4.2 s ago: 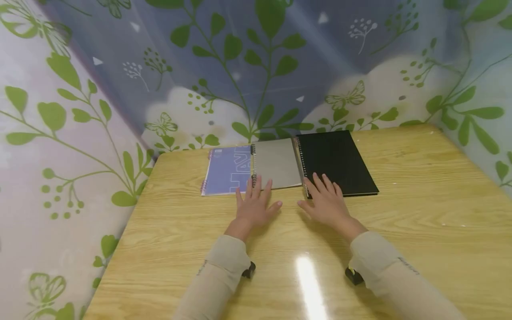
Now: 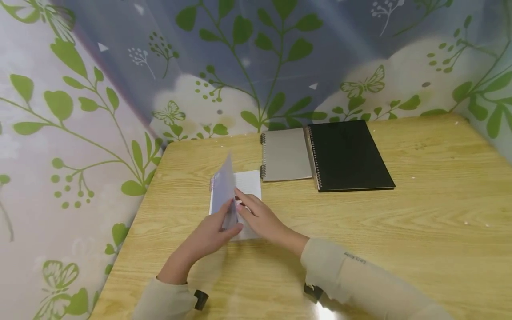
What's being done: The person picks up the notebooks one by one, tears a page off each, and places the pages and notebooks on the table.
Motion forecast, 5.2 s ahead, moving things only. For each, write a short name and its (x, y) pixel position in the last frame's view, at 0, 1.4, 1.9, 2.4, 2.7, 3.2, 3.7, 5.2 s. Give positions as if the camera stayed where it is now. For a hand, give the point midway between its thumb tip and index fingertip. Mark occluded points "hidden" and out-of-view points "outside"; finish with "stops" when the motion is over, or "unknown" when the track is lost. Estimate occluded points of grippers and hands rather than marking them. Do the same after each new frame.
purple spiral notebook: (234, 204) (212, 210) stops
white lined notebook page: (246, 199) (246, 199) (246, 199) (246, 199) (246, 199) (225, 213) stops
left hand: (238, 208) (182, 213) (210, 196) (210, 197) (209, 196) (208, 196) (208, 196) (213, 186)

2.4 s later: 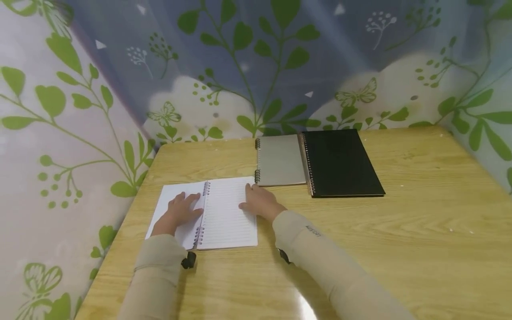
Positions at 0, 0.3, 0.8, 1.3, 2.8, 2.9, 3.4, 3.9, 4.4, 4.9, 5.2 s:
left hand: (204, 200) (203, 199) (202, 198) (201, 199) (207, 189) (206, 189) unknown
right hand: (245, 192) (243, 195) (238, 201) (240, 197) (250, 195) (250, 196) (249, 199) (250, 198) (251, 199) (251, 199) (249, 208)

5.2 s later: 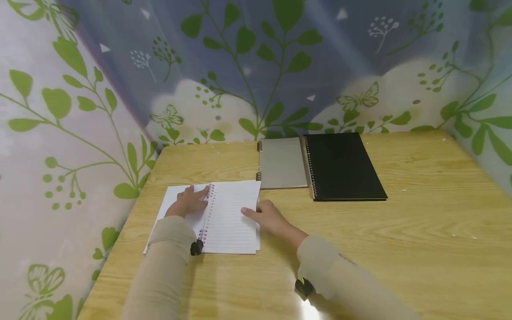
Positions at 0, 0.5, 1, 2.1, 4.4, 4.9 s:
white lined notebook page: (232, 217) (231, 217) (233, 214) (240, 214) (412, 172) (409, 170)
left hand: (209, 191) (209, 191) (210, 191) (209, 191) (158, 243) (152, 232)
right hand: (250, 210) (254, 220) (251, 219) (256, 211) (430, 182) (421, 188)

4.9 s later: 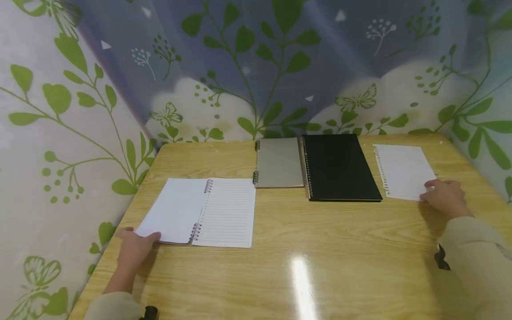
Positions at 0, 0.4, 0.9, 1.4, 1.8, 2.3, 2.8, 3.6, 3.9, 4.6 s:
purple spiral notebook: (201, 212) (200, 211) (210, 209) (221, 211) (219, 206) (217, 209) (213, 209) stops
left hand: (149, 228) (148, 219) (183, 204) (203, 204) (218, 212) (232, 226) (231, 225) (248, 170) (252, 169) (260, 168)

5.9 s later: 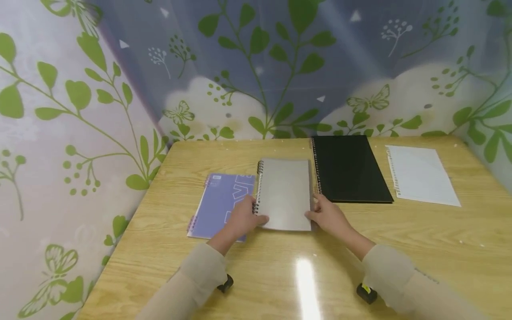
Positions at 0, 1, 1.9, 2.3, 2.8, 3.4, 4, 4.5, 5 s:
grey spiral notebook: (284, 194) (286, 200) (283, 198) (280, 198) (264, 197) (259, 201) stops
left hand: (264, 209) (265, 212) (278, 181) (274, 179) (230, 173) (214, 200) (215, 201) (219, 193) (257, 183)
right hand: (308, 199) (309, 211) (286, 189) (274, 192) (298, 191) (299, 194) (297, 189) (298, 186) (300, 184)

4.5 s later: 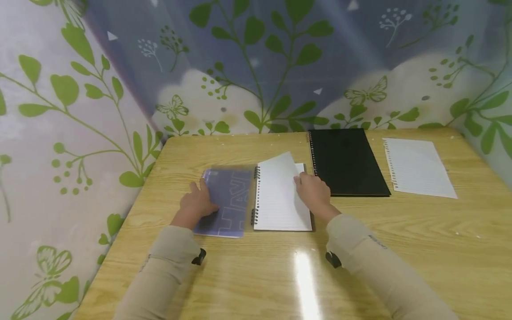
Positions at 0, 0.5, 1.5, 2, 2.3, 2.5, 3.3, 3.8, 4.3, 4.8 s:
white lined notebook page: (280, 194) (282, 194) (282, 196) (281, 195) (280, 196) (282, 193) (284, 195) (284, 197) (286, 197) (296, 196)
left hand: (215, 190) (254, 179) unknown
right hand: (295, 181) (297, 180) (297, 185) (297, 185) (300, 187) (301, 186) (305, 209) (306, 210) (307, 209) (310, 202)

